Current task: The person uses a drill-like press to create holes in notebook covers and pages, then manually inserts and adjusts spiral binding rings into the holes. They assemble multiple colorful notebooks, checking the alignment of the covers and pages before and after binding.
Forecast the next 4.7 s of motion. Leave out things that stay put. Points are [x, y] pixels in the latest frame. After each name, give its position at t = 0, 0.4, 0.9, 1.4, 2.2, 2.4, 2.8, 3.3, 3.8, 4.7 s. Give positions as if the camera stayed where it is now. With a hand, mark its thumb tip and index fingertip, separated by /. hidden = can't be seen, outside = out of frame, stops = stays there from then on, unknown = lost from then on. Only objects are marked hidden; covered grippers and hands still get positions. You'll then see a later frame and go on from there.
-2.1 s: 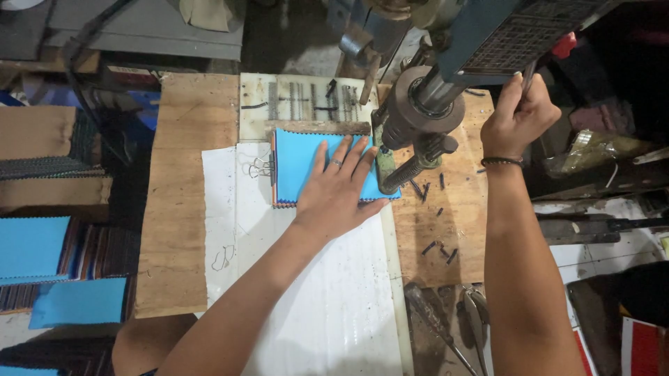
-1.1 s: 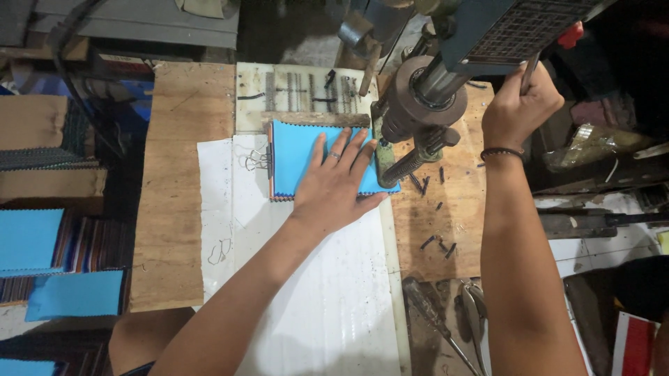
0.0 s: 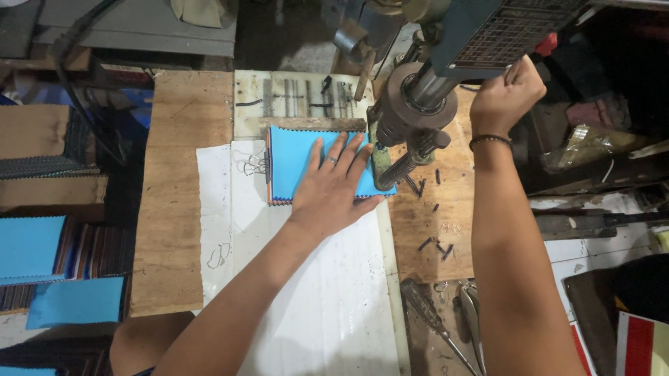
clipped stack of sheets with blue and green covers: [325, 165] [328, 165] [320, 161] [323, 163] [323, 162] [330, 199] [325, 325] [323, 324] [325, 333] [328, 338]
brown-handled screwdriver: [435, 324] [435, 324] [435, 324] [435, 324] [417, 308] [417, 306] [507, 326] [488, 374] outside [427, 375]
drill press feed lever with red knobs: [513, 71] [518, 68] [529, 78] [526, 95] stops
left hand: [383, 197]/[367, 146] [374, 205]/[365, 148] [363, 200]/[358, 148] [330, 209]/[340, 157] [293, 188]/[308, 178] [329, 228]/[325, 218] [364, 345]/[337, 300] [371, 293]/[334, 266] [374, 288]/[355, 249] [369, 293]/[351, 255]
right hand: [507, 82]/[517, 94] [514, 65]/[511, 99] outside [595, 2]/outside [413, 326]/[421, 291] [416, 317]/[421, 286] [489, 337]/[522, 294] outside outside outside

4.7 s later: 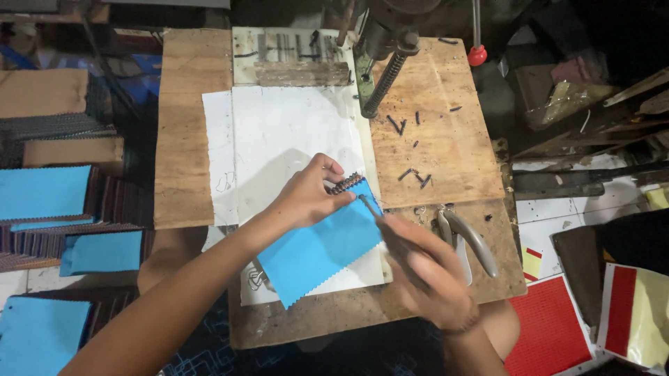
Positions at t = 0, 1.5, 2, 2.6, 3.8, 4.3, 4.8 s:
clipped stack of sheets with blue and green covers: [321, 240] [324, 231] [304, 187] [311, 205] [316, 207] [309, 181] [303, 191]
brown-handled screwdriver: [393, 236] [407, 240] stops
left hand: [353, 200]/[338, 175] [298, 263]/[272, 229] [300, 249]/[323, 234] [260, 239]/[270, 203] [279, 280]/[286, 251] [232, 201]/[246, 190] [249, 225]/[225, 214]
right hand: [389, 254]/[410, 251] [366, 207]/[353, 165] [353, 165]/[348, 148] [343, 224]/[356, 185] [327, 280]/[331, 256] [369, 160]/[366, 144] [361, 171]/[369, 167]

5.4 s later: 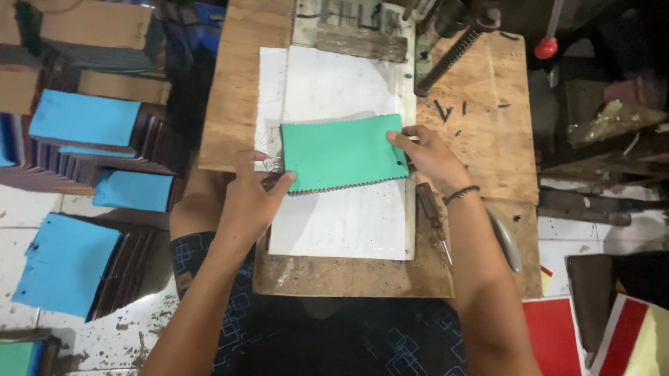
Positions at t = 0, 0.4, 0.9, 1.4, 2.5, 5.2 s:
clipped stack of sheets with blue and green covers: [344, 154] [354, 153] [379, 112] [371, 79] stops
left hand: [293, 176]/[267, 159] [307, 201]/[311, 169] [320, 140]/[332, 115] [318, 106]/[328, 75] [334, 107]/[336, 74] [351, 113]/[346, 58]
right hand: [396, 133]/[407, 133] [401, 138]/[416, 135] [426, 115]/[434, 112] [423, 85]/[421, 81] [416, 117]/[432, 105] unknown

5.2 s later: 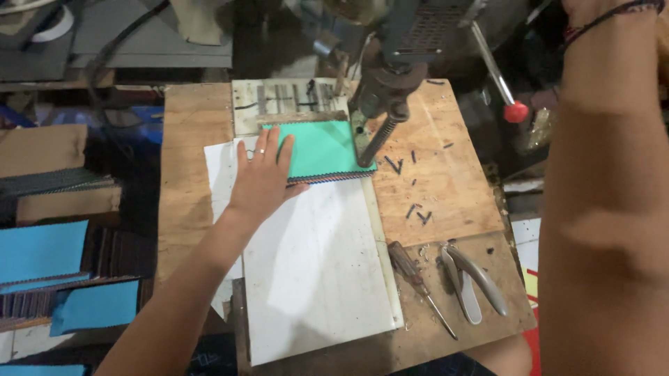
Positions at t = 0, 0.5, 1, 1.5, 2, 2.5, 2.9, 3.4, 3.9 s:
drill press feed lever with red knobs: [491, 65] [491, 65] [473, 58] [573, 22] [548, 32] [546, 43] [539, 43] [536, 47] [529, 51]

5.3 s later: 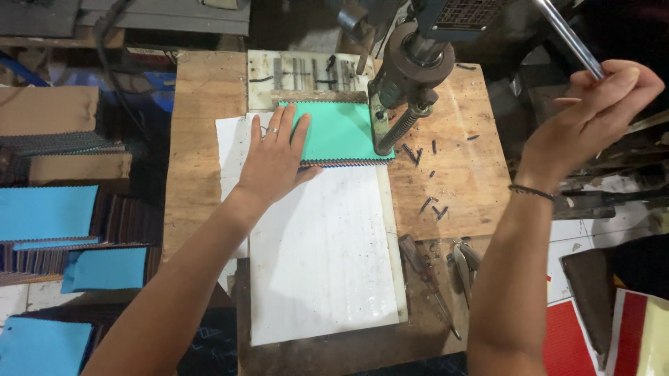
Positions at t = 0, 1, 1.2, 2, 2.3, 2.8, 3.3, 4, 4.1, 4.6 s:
drill press feed lever with red knobs: [571, 39] [546, 12] [549, 24] [541, 32] [538, 31] [534, 32] [532, 34] stops
right hand: [632, 81]/[603, 75] [569, 23]/[557, 83] [582, 22]/[555, 81] [579, 33]/[540, 80] [577, 39]/[537, 81] [570, 45]/[531, 78] [566, 47]/[527, 79] [561, 50]/[522, 80] stops

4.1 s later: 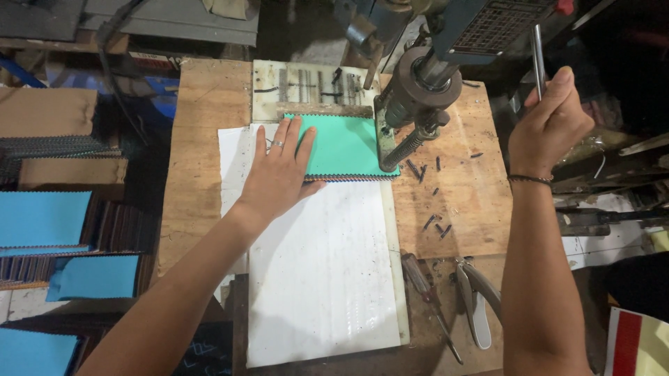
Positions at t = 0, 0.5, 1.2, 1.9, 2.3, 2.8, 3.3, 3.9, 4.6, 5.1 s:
drill press feed lever with red knobs: [539, 62] [539, 63] [534, 62] [534, 59] [532, 69] [531, 69] [530, 71] [527, 71] [523, 66] [519, 66]
right hand: [570, 78]/[529, 105] [569, 79]/[525, 105] [564, 80]/[524, 106] [546, 79]/[526, 110] [525, 74]/[525, 108] [528, 78]/[524, 114] [526, 73]/[523, 112] [520, 72]/[516, 111] [515, 68]/[515, 105] [514, 62]/[506, 98]

